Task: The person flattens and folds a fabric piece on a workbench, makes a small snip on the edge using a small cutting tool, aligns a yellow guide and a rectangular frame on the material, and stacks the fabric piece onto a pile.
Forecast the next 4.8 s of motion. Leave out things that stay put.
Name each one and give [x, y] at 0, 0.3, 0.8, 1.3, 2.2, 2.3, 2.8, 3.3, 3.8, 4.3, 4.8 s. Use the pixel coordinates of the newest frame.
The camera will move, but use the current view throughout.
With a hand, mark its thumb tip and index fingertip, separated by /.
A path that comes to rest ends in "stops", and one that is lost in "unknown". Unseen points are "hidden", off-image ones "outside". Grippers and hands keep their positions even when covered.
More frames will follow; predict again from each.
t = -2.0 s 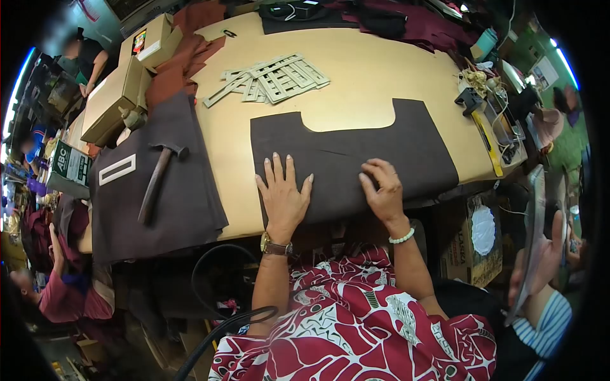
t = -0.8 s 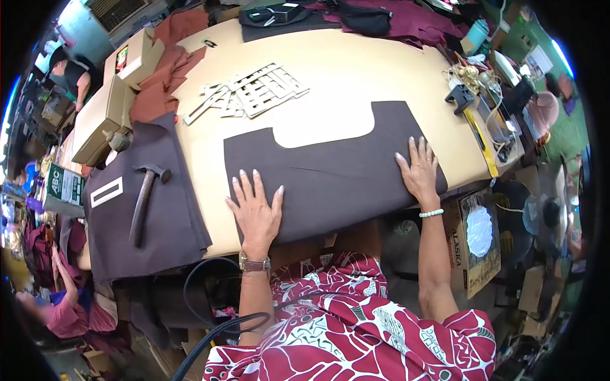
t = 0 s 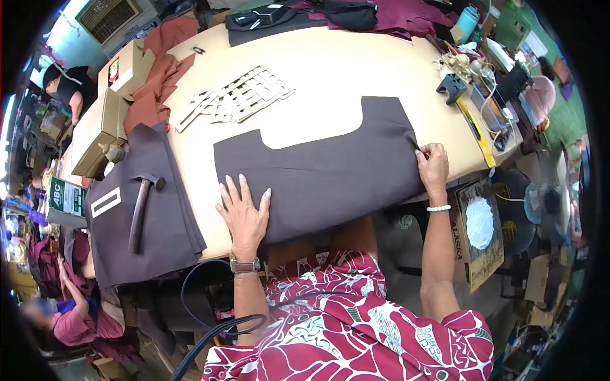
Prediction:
dark brown fabric piece with U-shaped cutout: [322, 183] [319, 179] [321, 176] [331, 177] [334, 182] [334, 183] [347, 165] [348, 163] [314, 175] [303, 182] [305, 182]
left hand: [267, 193]/[239, 177] [246, 189]/[219, 177] [242, 188]/[216, 177] [241, 189]/[216, 177] [245, 190]/[221, 177] [244, 189]/[216, 176] [334, 171]/[307, 145] [342, 179]/[315, 155] [269, 165]/[275, 153] [252, 182]/[256, 170] [269, 196]/[253, 166]
right hand: [418, 152]/[424, 151] [413, 128]/[424, 116] [412, 135]/[421, 119] [422, 133]/[429, 118] [421, 134]/[427, 117] [415, 128]/[416, 113] [419, 106]/[424, 103] [436, 141]/[429, 125] [299, 144]/[279, 109] [346, 197]/[336, 181] [332, 135]/[338, 116]

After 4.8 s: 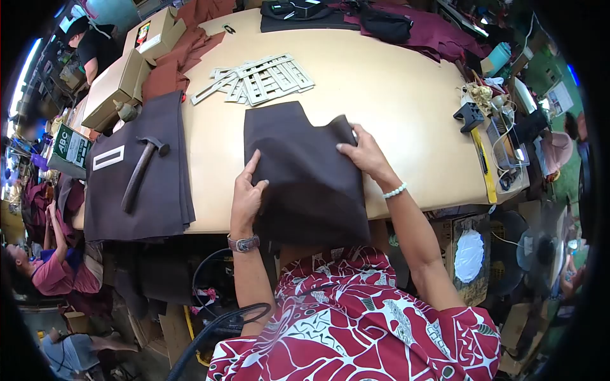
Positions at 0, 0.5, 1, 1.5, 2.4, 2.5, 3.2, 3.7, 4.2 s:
dark brown fabric piece with U-shaped cutout: [305, 176] [322, 166] [292, 159] [326, 168] [343, 156] [344, 157] [344, 156] [346, 161] [341, 154]
pile of cream rectangular frames: [261, 80] [261, 80] [275, 75] [339, 95] [457, 160] stops
black tape dispenser: [469, 115] [469, 115] [469, 115] [469, 115] [469, 115] [470, 111] [487, 125] stops
left hand: [266, 183]/[257, 151] [290, 181]/[277, 155] [288, 192]/[281, 169] [291, 191]/[285, 168] [320, 180]/[306, 148] [320, 180]/[306, 149] [319, 179]/[305, 149] [325, 179]/[301, 144] [308, 137]/[287, 116]
right hand: [341, 137]/[351, 119] [318, 96]/[325, 68] [229, 91]/[231, 77] unknown

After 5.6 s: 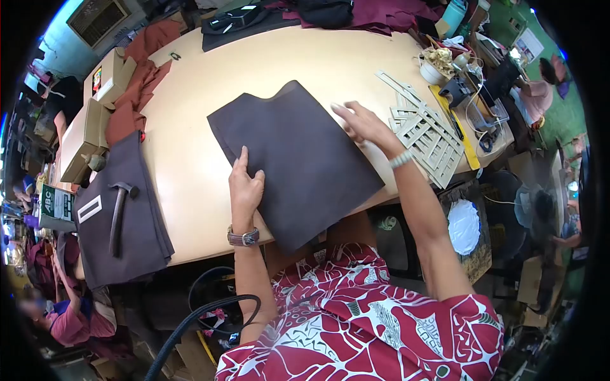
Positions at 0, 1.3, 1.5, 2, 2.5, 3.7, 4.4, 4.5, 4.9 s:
dark brown fabric piece with U-shaped cutout: [297, 160] [304, 150] [301, 154] [299, 150] [299, 150] [299, 154] [300, 153] [302, 143] [297, 148]
left hand: [258, 170]/[242, 148] [256, 142]/[250, 127] [252, 149]/[245, 133] [250, 146]/[246, 126] [264, 194]/[257, 177] [267, 199]/[260, 180] [270, 193]/[260, 170] [297, 177]/[288, 153] [356, 180]/[338, 151]
right hand: [335, 109]/[346, 112] [333, 104]/[347, 87] [327, 105]/[340, 85] [328, 101]/[340, 83] [345, 147]/[361, 118] [345, 144]/[359, 116] stops

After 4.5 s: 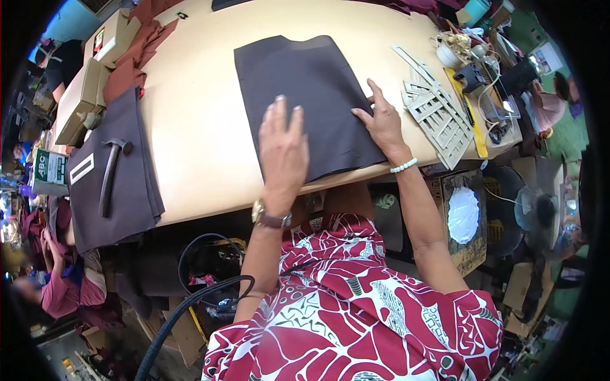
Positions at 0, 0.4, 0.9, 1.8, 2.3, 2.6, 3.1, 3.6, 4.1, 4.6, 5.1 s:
dark brown fabric piece with U-shaped cutout: [310, 103] [304, 107] [304, 103] [301, 115] [297, 119] [305, 128] [313, 125] [307, 127] stops
left hand: [301, 134]/[295, 108] [363, 145]/[347, 114] [370, 159]/[353, 115] [363, 182]/[346, 135] [348, 153]/[334, 125] [264, 102]/[238, 97] [264, 91]/[246, 92] [251, 88]/[250, 82] [247, 83]/[246, 71] [249, 74]/[245, 67] [245, 70]/[244, 62]
right hand: [354, 111]/[371, 81] [358, 108]/[373, 79] [379, 167]/[375, 133] [343, 75]/[341, 50] [336, 78]/[338, 49] [336, 77]/[357, 58] [342, 67]/[356, 54] [338, 69]/[353, 55] [338, 70]/[351, 55] [341, 68]/[351, 50] [338, 73]/[349, 52]

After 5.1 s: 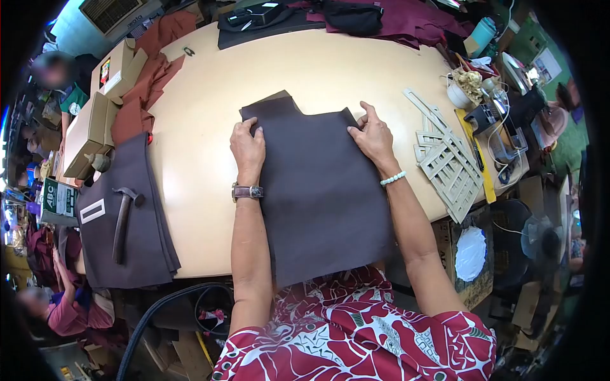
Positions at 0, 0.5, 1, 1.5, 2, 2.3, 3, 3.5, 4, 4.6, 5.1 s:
dark brown fabric piece with U-shaped cutout: [320, 190] [319, 193] [319, 193] [320, 195] [306, 190] [306, 192] [316, 190] [315, 182] stops
left hand: [256, 128]/[255, 118] [259, 127]/[255, 117] [259, 126]/[255, 115] [259, 125]/[253, 114] [362, 168]/[341, 136] [361, 168]/[341, 137] [283, 202]/[251, 185] [278, 199]/[250, 184] [270, 208]/[252, 195] stops
right hand: [351, 130]/[362, 105] [349, 133]/[359, 106] [349, 134]/[360, 106] [348, 134]/[359, 106] [349, 131]/[363, 102] [364, 160]/[366, 130] [360, 159]/[365, 128] [358, 135]/[367, 114] stops

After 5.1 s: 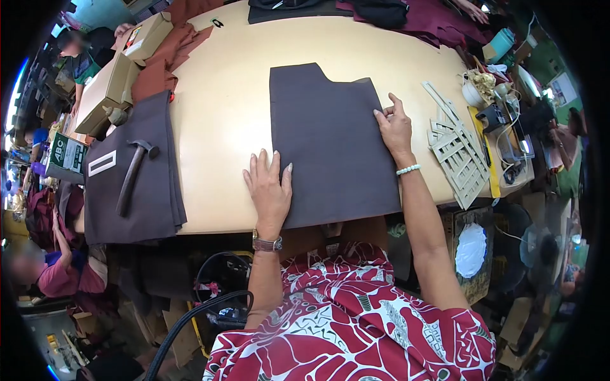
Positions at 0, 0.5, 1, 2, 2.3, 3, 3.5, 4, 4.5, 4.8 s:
left hand: [289, 168]/[276, 154] [288, 168]/[276, 153] [283, 166]/[269, 153] [298, 177]/[281, 161] [298, 178]/[281, 163] [287, 172]/[269, 153] [283, 183]/[281, 168] [285, 185]/[284, 171] [286, 180]/[285, 166] [283, 178]/[282, 165]
right hand: [375, 113]/[390, 97] [385, 158]/[402, 135] [387, 157]/[404, 135] [387, 153]/[404, 131] [388, 152]/[404, 133] [388, 152]/[405, 133] [387, 162]/[405, 140] [391, 157]/[406, 138] stops

